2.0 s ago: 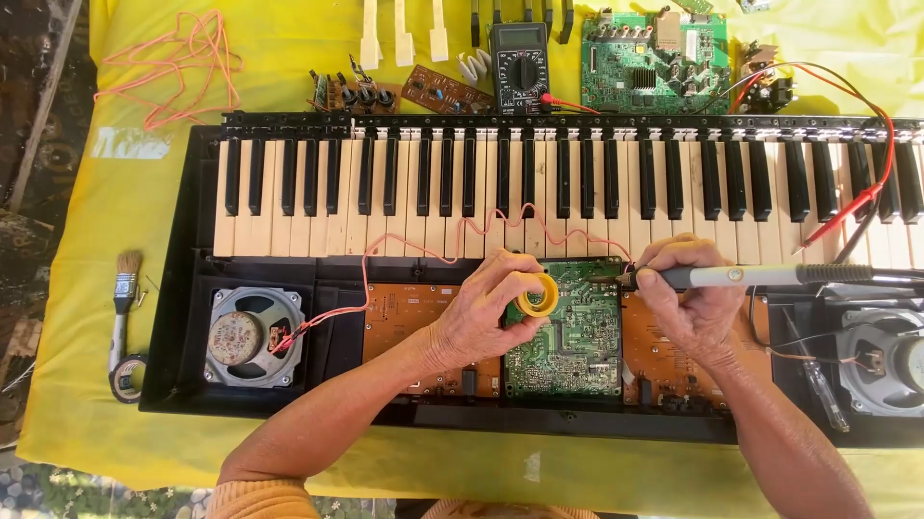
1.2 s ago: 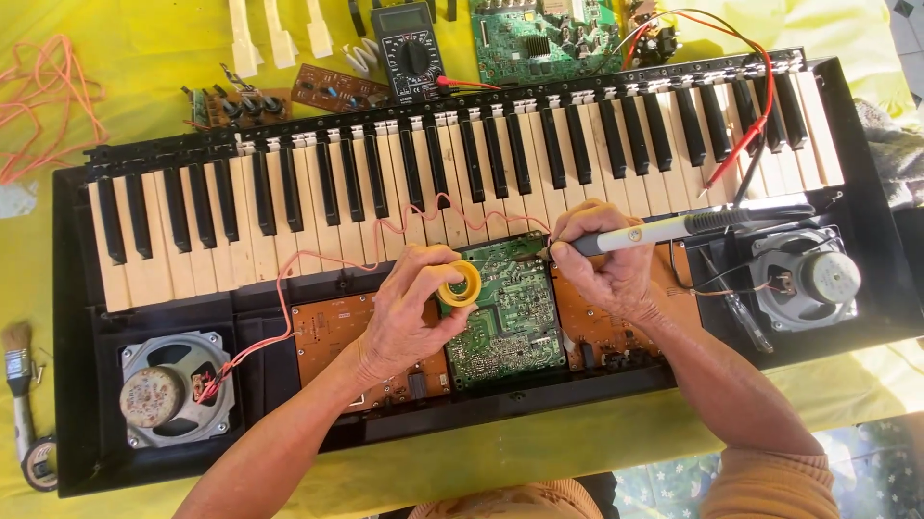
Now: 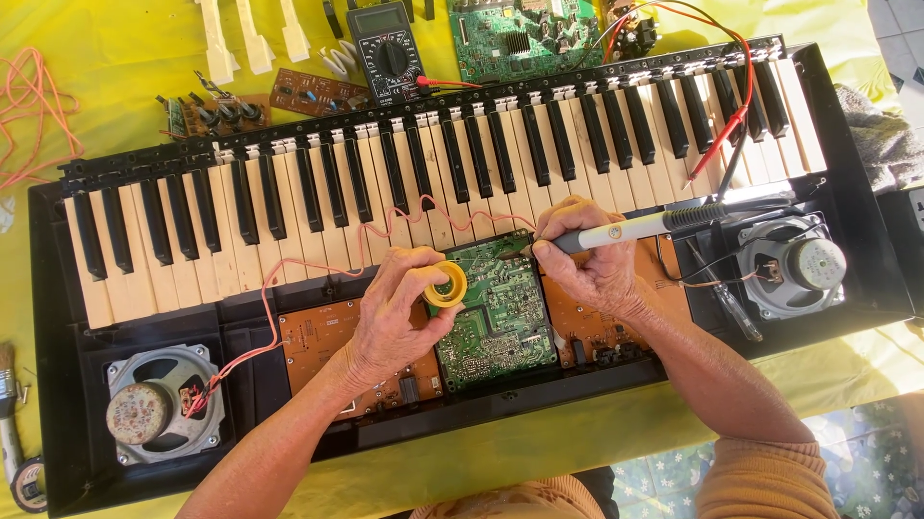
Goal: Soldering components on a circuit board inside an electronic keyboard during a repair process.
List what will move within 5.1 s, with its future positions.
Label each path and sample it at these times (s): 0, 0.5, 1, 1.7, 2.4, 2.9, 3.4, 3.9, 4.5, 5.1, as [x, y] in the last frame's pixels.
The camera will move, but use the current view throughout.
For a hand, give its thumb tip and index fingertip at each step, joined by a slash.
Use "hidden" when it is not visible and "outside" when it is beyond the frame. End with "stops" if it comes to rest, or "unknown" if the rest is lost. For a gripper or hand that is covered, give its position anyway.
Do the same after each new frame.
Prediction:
white and grey soldering iron: [614, 234] [614, 235] [609, 240] [608, 242] [602, 247] [599, 250] [600, 251] [601, 251] [591, 260] [587, 260]
yellow solder spool: [443, 284] [439, 283] [434, 284] [434, 284] [429, 283] [425, 282] [426, 283] [424, 283] stops
left hand: [457, 295]/[446, 282] [453, 294]/[443, 280] [444, 297]/[441, 278] [443, 298]/[442, 278] [438, 296]/[436, 276] [434, 296]/[433, 274] [436, 298]/[435, 276] [434, 298]/[433, 275] [422, 294]/[429, 274] [420, 300]/[428, 277]
right hand: [532, 238]/[544, 234] [529, 243]/[541, 239] [525, 248]/[535, 242] [526, 248]/[538, 242] [520, 253]/[532, 247] [521, 256]/[531, 250] [522, 255]/[532, 249] [522, 255]/[534, 250] [509, 266]/[522, 259] [510, 267]/[522, 258]

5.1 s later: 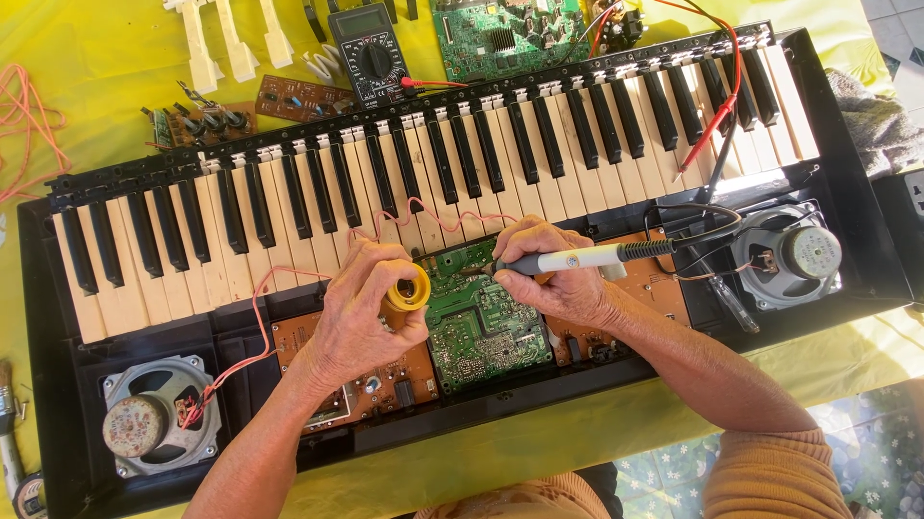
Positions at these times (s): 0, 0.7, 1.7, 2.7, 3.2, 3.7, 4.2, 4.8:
yellow solder spool: [406, 287] [408, 289] [425, 294] [418, 292] [419, 292] [415, 293] stops
left hand: [410, 304]/[416, 281] [413, 302]/[418, 279] [434, 304]/[434, 290] [426, 306]/[427, 286] [427, 306]/[429, 286] [420, 307]/[425, 285] [413, 313]/[421, 287] [413, 312]/[423, 287]

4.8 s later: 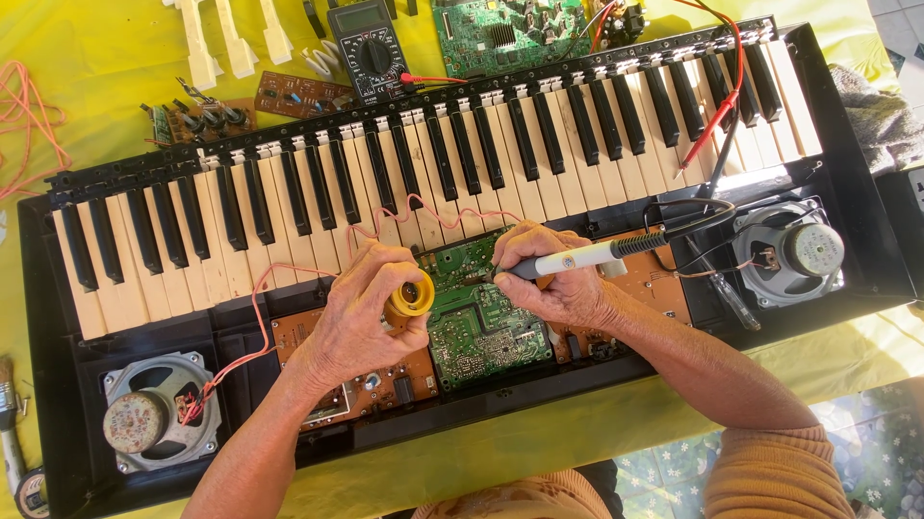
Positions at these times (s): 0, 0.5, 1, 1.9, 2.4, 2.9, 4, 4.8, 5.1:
white and grey soldering iron: [570, 259] [569, 260] [568, 259] [566, 261] [563, 266] [570, 317] [563, 248] [546, 254] [545, 253]
yellow solder spool: [410, 294] [412, 294] [412, 293] [409, 292] [406, 287] [390, 297] [373, 276] stops
left hand: [412, 309]/[422, 284] [414, 309]/[422, 285] [413, 311]/[421, 287] [410, 306]/[418, 284] [406, 303]/[415, 278] [391, 314]/[401, 298] [381, 294]/[379, 271] stops
right hand: [495, 270]/[505, 266] [494, 270]/[504, 266] [496, 271]/[507, 266] [493, 273]/[503, 266] [492, 276]/[497, 264] [486, 332]/[484, 306] [468, 267]/[477, 249] stops

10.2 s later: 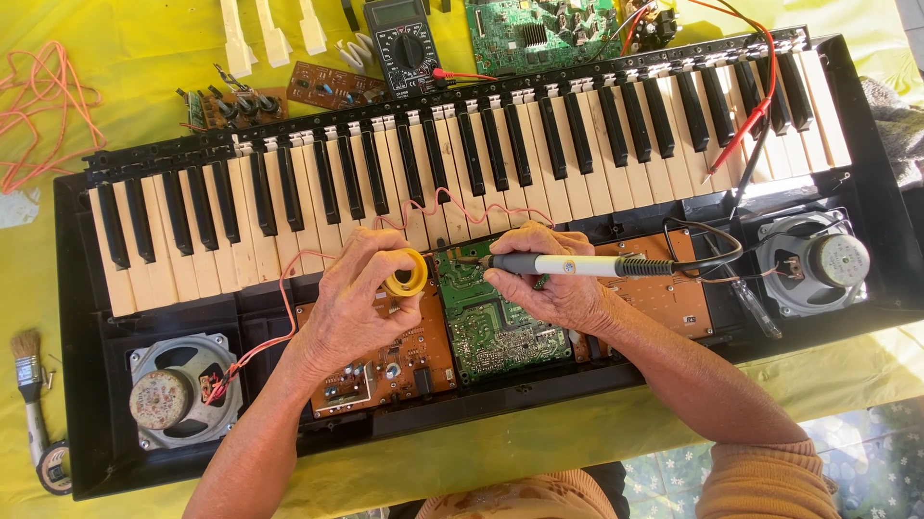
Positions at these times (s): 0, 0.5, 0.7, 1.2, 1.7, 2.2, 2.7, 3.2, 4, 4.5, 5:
white and grey soldering iron: [570, 265] [587, 259] [606, 258] [644, 263] [637, 266] [636, 268] [634, 269] [633, 268] [634, 269] stops
yellow solder spool: [404, 272] [404, 272] [412, 276] [452, 291] [458, 281] stops
left hand: [407, 282]/[412, 272] [409, 279]/[414, 268] [416, 283]/[420, 276] [451, 300]/[460, 291] [458, 293]/[469, 278] stops
right hand: [487, 268]/[495, 249] [491, 263]/[500, 246] [505, 264]/[511, 247] [551, 262]/[560, 244] stops

